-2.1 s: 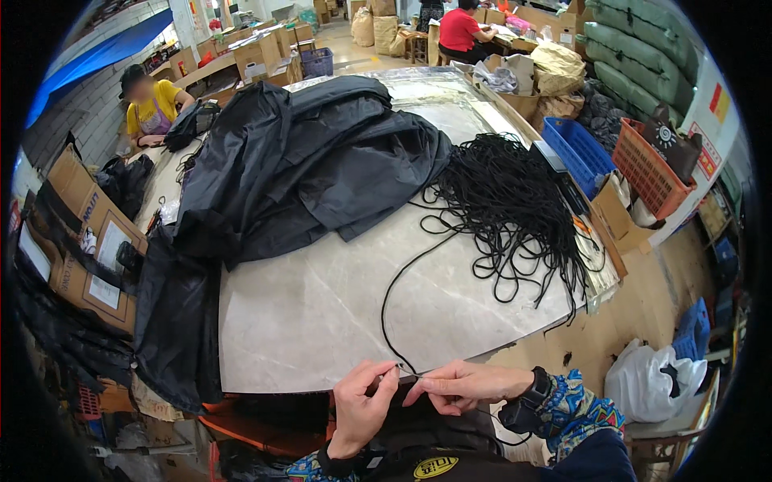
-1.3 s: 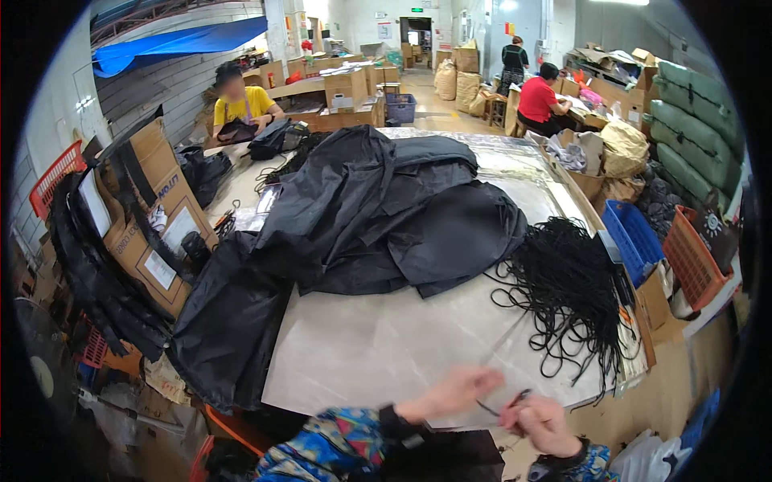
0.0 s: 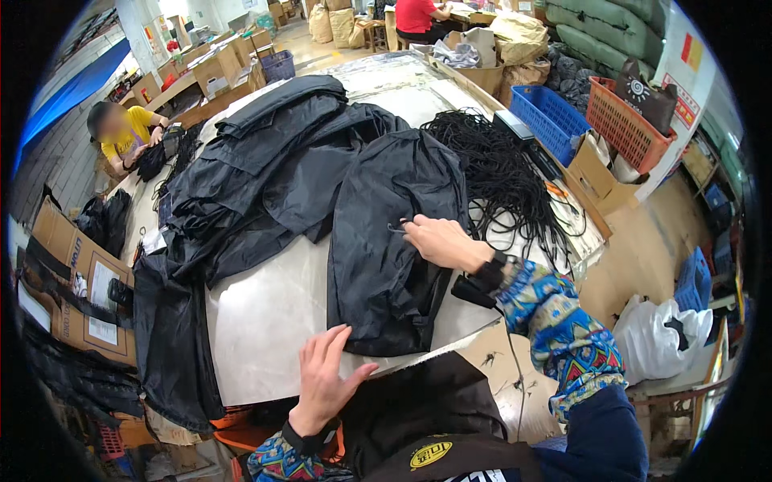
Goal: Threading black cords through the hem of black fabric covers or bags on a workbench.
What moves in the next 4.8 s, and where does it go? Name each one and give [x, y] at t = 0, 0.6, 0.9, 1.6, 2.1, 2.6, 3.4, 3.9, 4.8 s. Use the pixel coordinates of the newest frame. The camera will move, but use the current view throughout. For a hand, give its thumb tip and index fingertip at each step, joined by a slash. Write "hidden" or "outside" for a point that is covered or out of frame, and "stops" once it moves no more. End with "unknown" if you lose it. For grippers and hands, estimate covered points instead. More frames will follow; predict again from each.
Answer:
black fabric drawstring bag: [392, 247] [383, 234] [387, 225] [381, 235] [381, 231] [383, 239] [382, 239] [374, 239] [385, 240]
black cord: [509, 337] [482, 290] [473, 284] [487, 316] [490, 316] [491, 319] [484, 312] [477, 305] [433, 338]
left hand: [370, 366]/[348, 330] [289, 332]/[293, 325] [293, 321]/[296, 312] [379, 325]/[383, 322] [397, 329]/[399, 335] [401, 340]/[397, 343] [394, 334]/[401, 338] [398, 330]/[406, 335] [386, 318]/[395, 321]
right hand: [410, 240]/[412, 230] [476, 296]/[483, 289] [476, 292]/[479, 284] [405, 342]/[412, 330] [408, 349]/[413, 333] [416, 344]/[412, 339] [418, 333]/[409, 337] [411, 326]/[406, 328] [439, 362]/[429, 344]

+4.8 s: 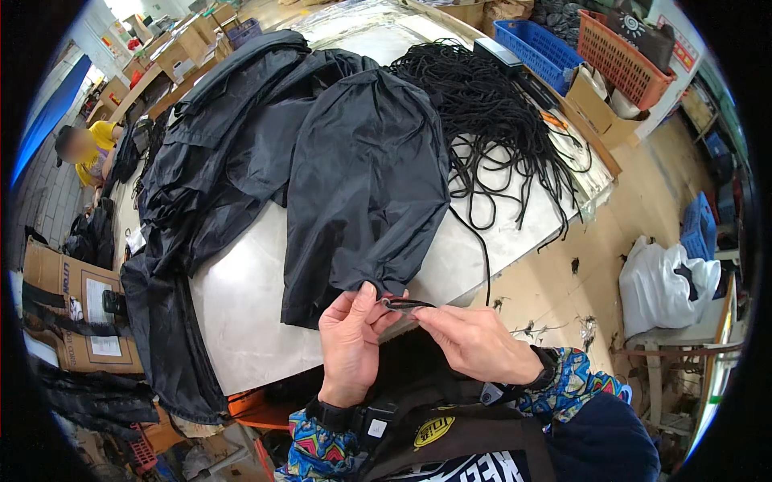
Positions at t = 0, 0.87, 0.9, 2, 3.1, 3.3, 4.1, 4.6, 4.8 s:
black fabric drawstring bag: [362, 193] [349, 188] [348, 189] [339, 186] [358, 234] [365, 234] [344, 208] stops
black cord: [422, 305] [424, 310] [430, 305] [430, 301] [493, 287] [449, 294] [433, 302] [418, 331] [412, 336]
left hand: [364, 287]/[376, 288] [337, 290]/[346, 292] [318, 285]/[329, 287] [390, 280]/[399, 279] [334, 354]/[332, 332] [407, 360]/[402, 354] [383, 326]/[399, 323] [386, 320]/[393, 319] [392, 325]/[400, 320]
right hand: [433, 332]/[418, 312] [456, 326]/[439, 304] [471, 322]/[456, 298] [433, 313]/[432, 312] [484, 287]/[469, 295] [441, 307]/[430, 311] [436, 320]/[421, 313] [431, 347]/[426, 332] [422, 346]/[418, 339]

